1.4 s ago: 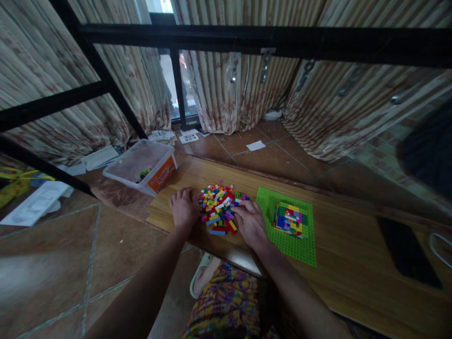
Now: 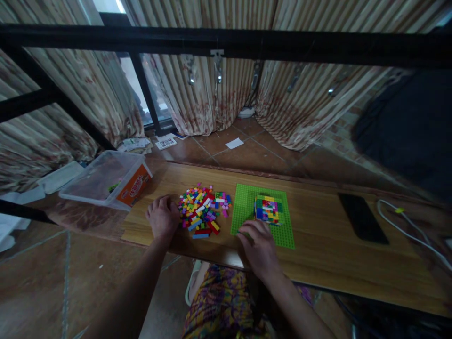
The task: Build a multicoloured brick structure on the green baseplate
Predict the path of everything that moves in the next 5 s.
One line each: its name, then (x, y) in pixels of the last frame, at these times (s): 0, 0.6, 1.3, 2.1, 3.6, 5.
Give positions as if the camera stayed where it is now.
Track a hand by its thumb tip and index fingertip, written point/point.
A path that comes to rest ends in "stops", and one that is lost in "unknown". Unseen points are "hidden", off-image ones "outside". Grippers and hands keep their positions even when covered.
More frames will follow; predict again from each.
right hand: (241, 232)/(238, 233) (278, 223)/(275, 220) (278, 223)/(275, 222) (255, 231)/(252, 229) (285, 231)/(281, 227) (280, 223)/(279, 220)

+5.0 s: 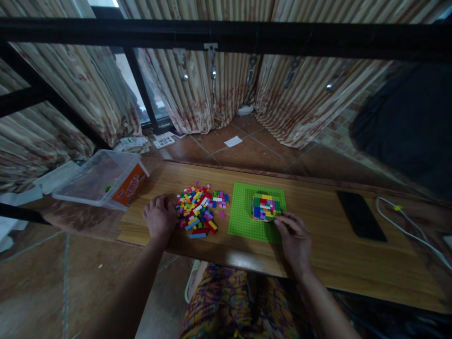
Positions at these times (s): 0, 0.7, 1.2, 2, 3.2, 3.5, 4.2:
short white brick: hidden hidden hidden hidden (216, 209) (220, 216) (212, 234)
left hand: (169, 203)/(167, 198) (170, 203)/(168, 198) (169, 204)/(167, 198) (168, 204)/(166, 199) (169, 205)/(169, 200) (161, 202)/(163, 198) (213, 242)/(214, 234)
right hand: (277, 222)/(276, 219) (274, 219)/(276, 217) (290, 208)/(289, 207) (254, 205)/(257, 211) (215, 206)/(214, 204) (224, 210)/(220, 208) (213, 243)/(217, 223)

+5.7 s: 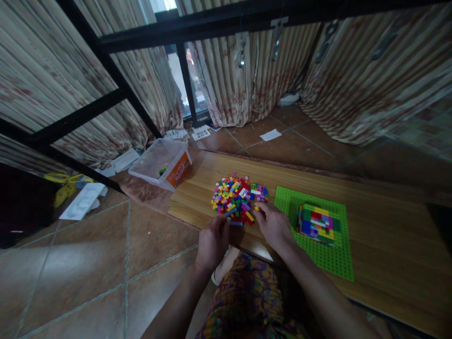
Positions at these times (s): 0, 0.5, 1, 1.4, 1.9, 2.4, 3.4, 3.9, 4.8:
long red brick: (237, 219) (237, 219) (254, 212) (252, 220) (254, 225) (256, 230) (253, 214) stops
red brick: hidden hidden hidden hidden hidden hidden (245, 188) (255, 190) hidden
left hand: (230, 224)/(230, 223) (226, 221)/(228, 212) (237, 225)/(241, 221) (248, 217)/(248, 218) (255, 228)/(255, 219) (256, 229)/(257, 224) (235, 198)/(240, 194) (234, 199)/(238, 192) (234, 227)/(236, 226)
right hand: (257, 210)/(252, 205) (251, 221)/(250, 216) (260, 213)/(256, 212) (255, 219)/(249, 218) (255, 222)/(249, 220) (262, 219)/(253, 226) (246, 191)/(244, 189) (252, 191)/(249, 189) (249, 221)/(245, 220)

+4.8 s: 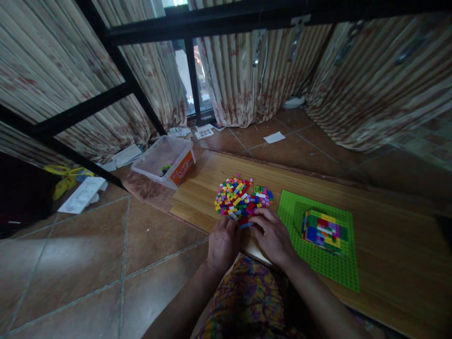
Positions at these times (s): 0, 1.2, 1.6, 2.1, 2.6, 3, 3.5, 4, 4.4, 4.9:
long light-blue brick: (246, 225) (261, 241) (255, 222) (257, 217) stops
small yellow brick: hidden hidden hidden hidden hidden hidden (236, 222) (246, 240) (234, 226) hidden
left hand: (237, 230)/(239, 229) (251, 237)/(251, 243) (245, 225)/(247, 220) (212, 208)/(216, 200) (221, 215)/(224, 200) (222, 217)/(225, 202) (237, 228)/(236, 212) (252, 246)/(252, 239) (237, 231)/(238, 224) (227, 215)/(233, 210)
right hand: (253, 224)/(248, 223) (256, 245)/(253, 248) (259, 225)/(254, 222) (262, 228)/(257, 228) (245, 228)/(239, 226) (249, 222)/(244, 220) (241, 220)/(237, 220) (249, 238)/(244, 243) (258, 230)/(254, 231) (255, 222)/(249, 220)

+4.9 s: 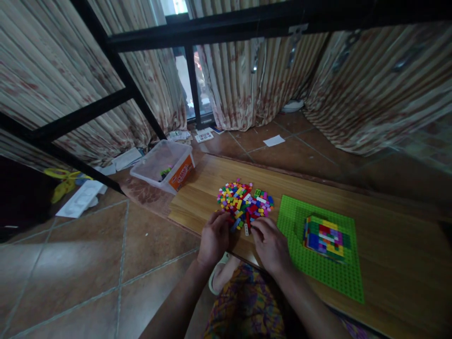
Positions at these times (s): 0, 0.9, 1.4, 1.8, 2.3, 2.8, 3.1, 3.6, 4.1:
long light-blue brick: (257, 223) (257, 223) (257, 223) (257, 223) (256, 223) (255, 223) (255, 224) (291, 230) (323, 216)
left hand: (226, 221)/(233, 216) (228, 207)/(228, 204) (243, 227)/(243, 223) (242, 236)/(244, 226) (241, 241)/(247, 235) (248, 242)/(249, 230) (249, 239)/(250, 232) (249, 234)/(248, 228) (291, 217)/(293, 209)
right hand: (255, 228)/(248, 226) (257, 232)/(251, 228) (254, 232)/(249, 225) (260, 233)/(254, 229) (262, 225)/(255, 221) (264, 222)/(261, 218) (262, 229)/(260, 226) (305, 237)/(302, 236) (336, 221)/(331, 220)

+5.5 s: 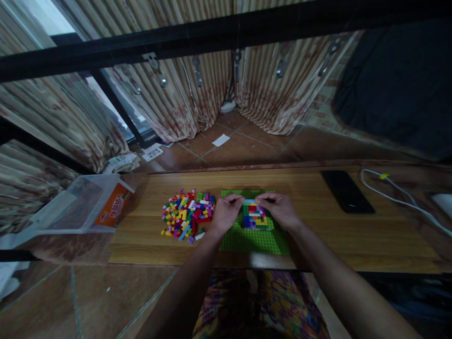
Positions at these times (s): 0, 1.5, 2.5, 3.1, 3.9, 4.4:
narrow white brick: (200, 235) (199, 239) (242, 223) (264, 201) (263, 202) (260, 204)
left hand: (244, 199)/(247, 202) (149, 208)/(153, 202) (150, 207)/(150, 202) stops
right hand: (255, 201)/(255, 201) (202, 240)/(198, 241) (245, 227)/(244, 220) (268, 202)/(263, 202) (264, 201)/(262, 205) (264, 203)/(262, 204)

